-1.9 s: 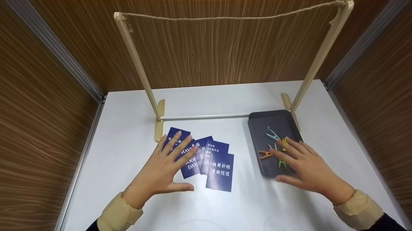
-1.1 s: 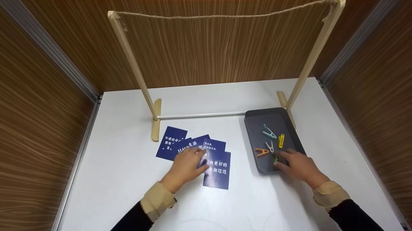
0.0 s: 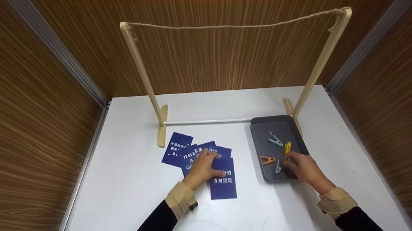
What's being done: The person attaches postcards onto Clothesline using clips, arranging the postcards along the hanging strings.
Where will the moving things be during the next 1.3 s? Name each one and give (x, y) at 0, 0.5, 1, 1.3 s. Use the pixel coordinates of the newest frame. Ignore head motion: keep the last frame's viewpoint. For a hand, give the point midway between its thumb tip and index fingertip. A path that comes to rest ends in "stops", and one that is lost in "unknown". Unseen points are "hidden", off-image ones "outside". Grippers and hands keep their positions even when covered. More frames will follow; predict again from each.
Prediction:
navy postcard with two large Chinese text lines: (223, 178) (218, 160) (193, 119) (186, 105)
green clothespin: (288, 160) (287, 156) (277, 134) (253, 112)
left hand: (226, 164) (209, 147) (180, 110) (172, 95)
right hand: (286, 160) (288, 156) (275, 132) (257, 110)

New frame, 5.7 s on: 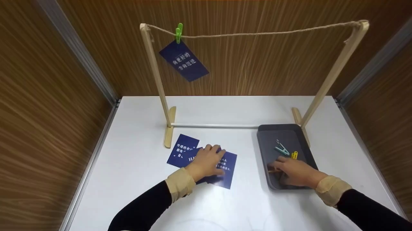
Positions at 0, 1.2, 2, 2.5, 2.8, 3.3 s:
navy postcard with small Chinese text: (222, 169) (221, 169) (223, 152) (223, 110) (219, 79) (210, 67)
orange clothespin: (274, 169) (279, 176) (278, 157) (266, 102) (248, 62) (222, 22)
left hand: (228, 160) (227, 161) (219, 142) (213, 100) (206, 72) (196, 61)
right hand: (279, 172) (279, 175) (278, 157) (266, 102) (250, 59) (224, 14)

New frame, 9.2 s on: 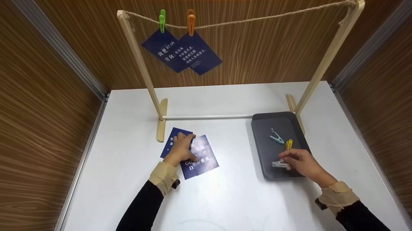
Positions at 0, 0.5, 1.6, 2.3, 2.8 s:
navy postcard with white and gray Chinese text: (201, 156) (200, 150) (224, 66) (226, 58) (225, 56)
light gray clothespin: (280, 164) (281, 164) (267, 35) (232, 11) (224, 20)
left hand: (200, 146) (198, 139) (213, 62) (216, 53) (215, 51)
right hand: (284, 157) (282, 164) (267, 34) outside (225, 10)

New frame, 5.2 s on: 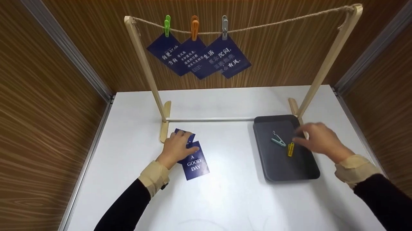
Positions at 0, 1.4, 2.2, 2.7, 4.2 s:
navy HAVE A GOOD DAY postcard: (193, 160) (192, 161) (197, 160) (212, 137) (251, 59)
yellow clothespin: (290, 150) (287, 155) (292, 158) (295, 149) (270, 10)
pale teal clothespin: (278, 141) (280, 149) stops
left hand: (199, 139) (197, 150) (197, 145) (207, 125) (241, 52)
right hand: (297, 132) (292, 151) (293, 156) (295, 144) (272, 4)

